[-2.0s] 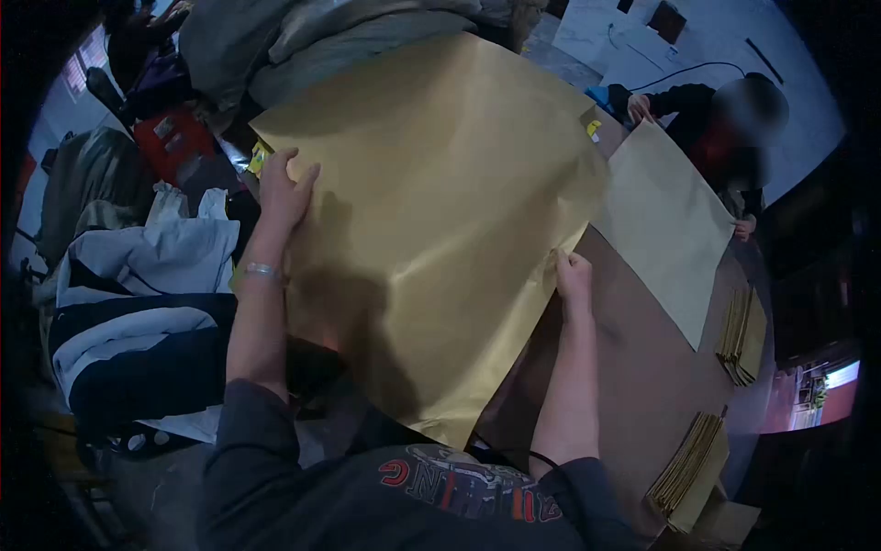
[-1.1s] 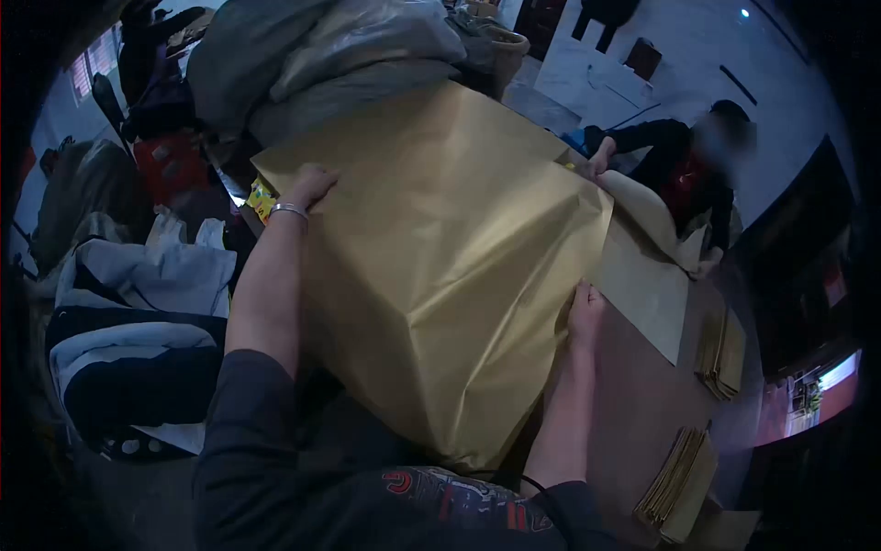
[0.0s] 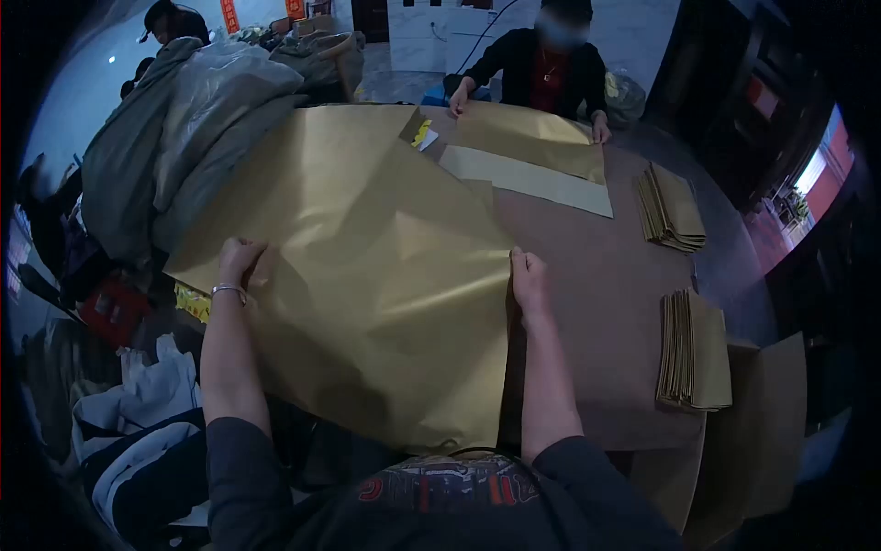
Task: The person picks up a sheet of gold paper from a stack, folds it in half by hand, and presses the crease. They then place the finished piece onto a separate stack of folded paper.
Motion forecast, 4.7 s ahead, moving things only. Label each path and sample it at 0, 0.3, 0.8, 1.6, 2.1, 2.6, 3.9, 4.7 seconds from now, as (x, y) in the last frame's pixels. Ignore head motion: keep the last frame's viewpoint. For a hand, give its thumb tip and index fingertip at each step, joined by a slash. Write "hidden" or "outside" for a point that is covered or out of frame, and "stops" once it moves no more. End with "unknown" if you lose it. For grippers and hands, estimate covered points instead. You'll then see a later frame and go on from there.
gold paper sheet: (385, 289) (389, 285) (413, 293) (417, 320) (490, 247) (528, 262) (538, 297) (512, 314)
left hand: (262, 240)/(251, 255) (262, 235)/(253, 254) (250, 208)/(258, 219) (302, 230)/(308, 241) (302, 239)/(329, 220) (298, 217)/(377, 194) (415, 151)/(423, 155) (436, 245)/(424, 246)
right hand: (515, 249)/(517, 271) (525, 245)/(522, 265) (588, 242)/(575, 260) (583, 255)/(574, 272) (762, 146)/(746, 158) (794, 140)/(786, 148) (739, 204)/(741, 218) (625, 248)/(633, 262)

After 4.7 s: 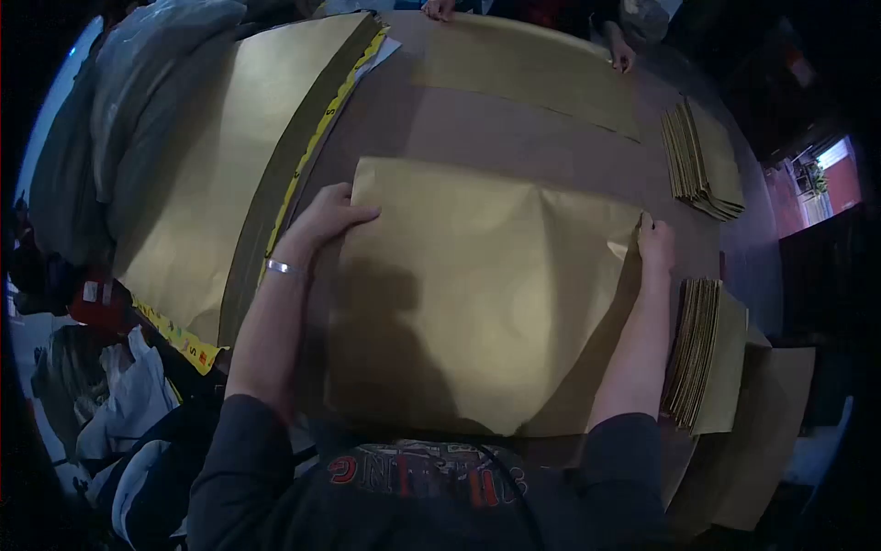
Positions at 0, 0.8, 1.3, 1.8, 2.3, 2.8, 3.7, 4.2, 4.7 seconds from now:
gold paper sheet: (482, 296) (489, 297) (487, 283) (485, 286) (485, 273) (470, 274) (472, 277) stops
left hand: (375, 207)/(364, 205) (368, 216)/(356, 215) (369, 181)/(356, 194) (372, 203)/(363, 190) (370, 208)/(356, 196) (333, 241)/(334, 233) (337, 282)/(328, 283) (336, 293)/(328, 296) (338, 303)/(329, 305)
right hand: (646, 211)/(652, 229) (640, 272)/(638, 288) (641, 262)/(644, 274) (632, 275)/(634, 282) (637, 267)/(641, 274) (643, 260)/(643, 268) (639, 263)/(642, 270) (646, 260)/(647, 265) (649, 262)/(644, 266)

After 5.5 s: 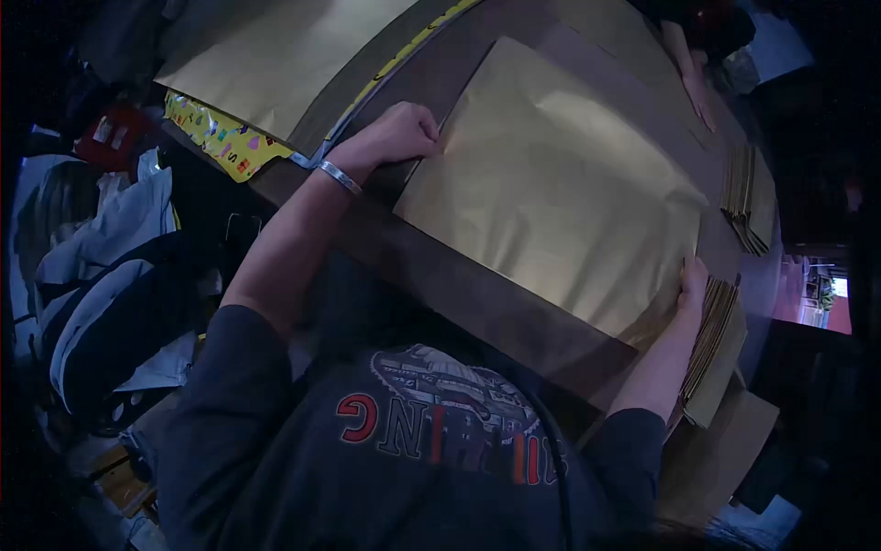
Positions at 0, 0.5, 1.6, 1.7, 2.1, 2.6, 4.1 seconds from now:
gold paper sheet: (553, 190) (572, 191) (663, 128) (688, 144) (724, 197) (736, 236) (535, 194)
left hand: (436, 151)/(428, 141) (450, 128)/(452, 126) outside outside outside unknown
right hand: (685, 248)/(680, 255) (688, 250)/(681, 253) (768, 289)/(761, 281) (773, 313)/(769, 300) (806, 374)/(795, 357) unknown

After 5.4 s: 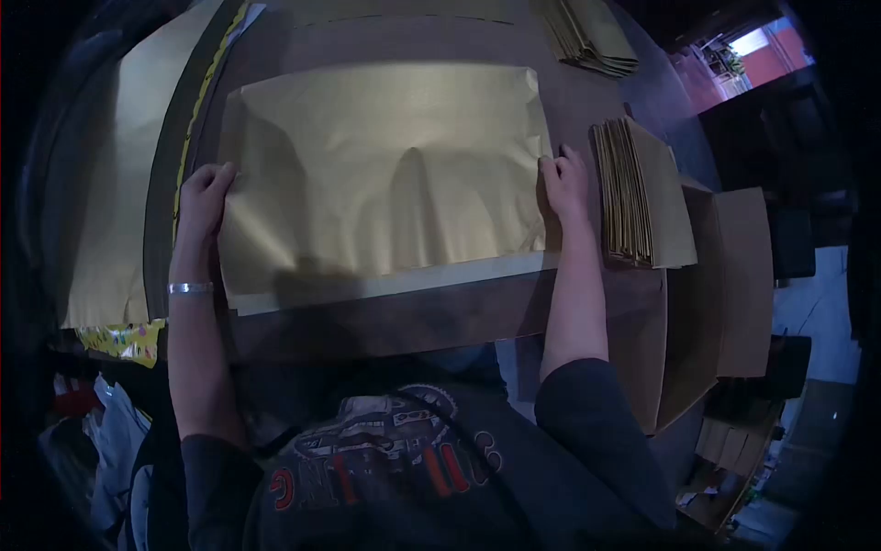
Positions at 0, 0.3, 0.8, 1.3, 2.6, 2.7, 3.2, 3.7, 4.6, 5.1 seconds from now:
gold paper sheet: (388, 179) (384, 183) (365, 190) (361, 201) (315, 230) (318, 230) (323, 227) (316, 230) stops
left hand: (230, 164)/(233, 181) (237, 205)/(239, 218) (235, 236)/(248, 246) (248, 265)/(250, 266) (240, 313)/(235, 287) (240, 313)/(235, 287) (240, 311)/(237, 284) (224, 296)/(236, 287) (230, 316)/(235, 284) (230, 308)/(235, 288)
right hand: (543, 160)/(549, 163) (544, 161)/(551, 163) (549, 159)/(557, 161) (553, 158)/(558, 168) (326, 310)/(321, 293) (327, 308)/(320, 293) (329, 299)/(312, 286) (328, 299)/(308, 288) (327, 300)/(310, 293) (329, 300)/(310, 297)

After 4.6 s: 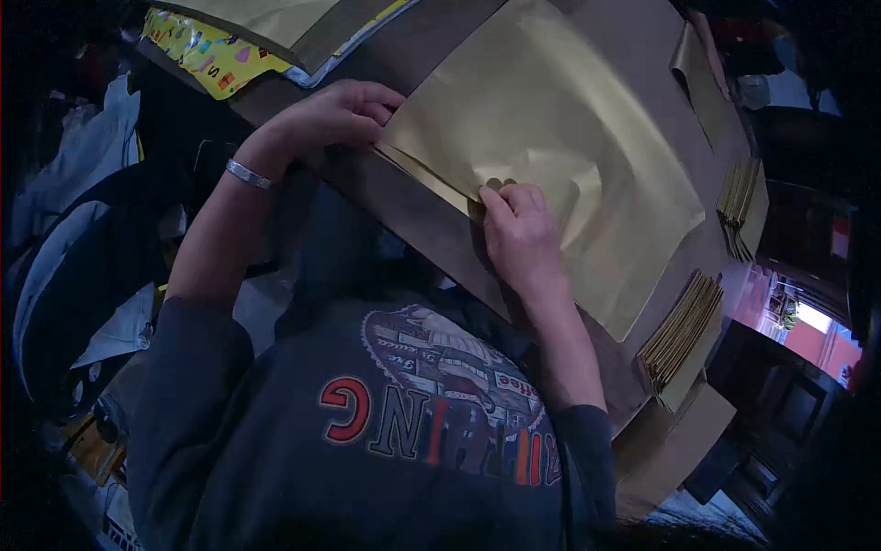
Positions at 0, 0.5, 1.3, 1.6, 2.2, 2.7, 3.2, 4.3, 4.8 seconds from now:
gold paper sheet: (551, 160) (551, 161) (550, 163) (550, 163) (550, 163) (549, 163) (560, 162) (592, 205) (586, 194)
left hand: (383, 133)/(410, 110) (389, 126)/(404, 113) (388, 122)/(400, 113) (389, 120)/(403, 116) (402, 114)/(401, 119) (398, 121)/(401, 120) (401, 125)/(404, 116) (399, 129)/(402, 124) (406, 137)/(402, 121)
right hand: (491, 212)/(486, 193) (490, 213)/(482, 196) (482, 223)/(470, 202) (480, 222)/(468, 200) (479, 221)/(470, 197) (479, 221)/(471, 197) (484, 238)/(492, 201) (522, 255)/(526, 236) (556, 246)/(570, 224)

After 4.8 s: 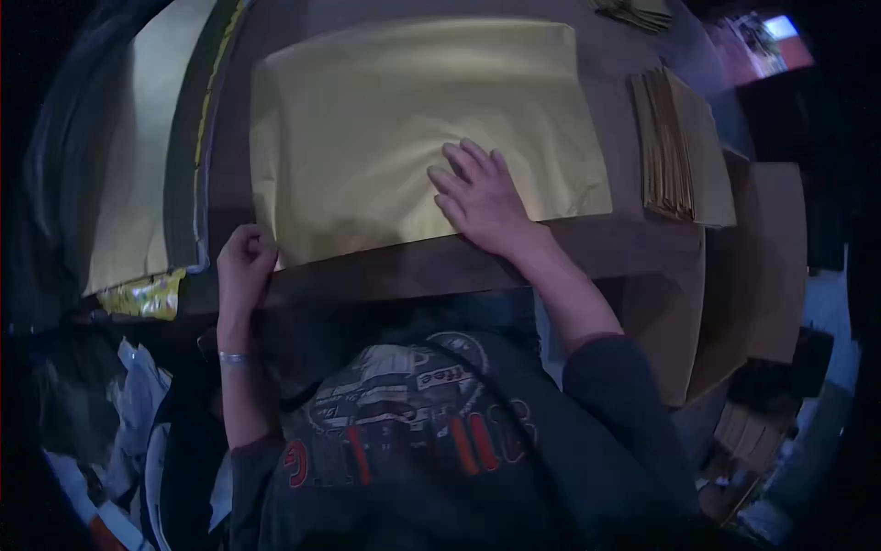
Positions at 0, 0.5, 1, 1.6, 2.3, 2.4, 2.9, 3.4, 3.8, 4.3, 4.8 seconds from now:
gold paper sheet: (424, 138) (370, 145) (358, 139) (358, 135) (390, 128) (403, 127) (432, 118) (441, 114) (435, 116) (430, 116) (410, 112)
left hand: (272, 243)/(264, 234) (407, 230)/(403, 203) (330, 232)/(322, 208) (307, 258)/(300, 235) (280, 244)/(273, 225) (281, 242)/(275, 223) (335, 226)/(336, 186) (353, 75)/(348, 48) (303, 62)/(289, 44) (297, 62)/(284, 43) (254, 60)/(263, 60)
right hand: (442, 200)/(435, 173) (448, 191)/(437, 165) (427, 211)/(417, 182) (434, 208)/(426, 177) (396, 231)/(384, 197) (422, 188)/(418, 154) (473, 53)/(480, 33) (508, 31)/(520, 15) (559, 9)/(578, 8) (561, 19)/(573, 16) (531, 21)/(558, 8)

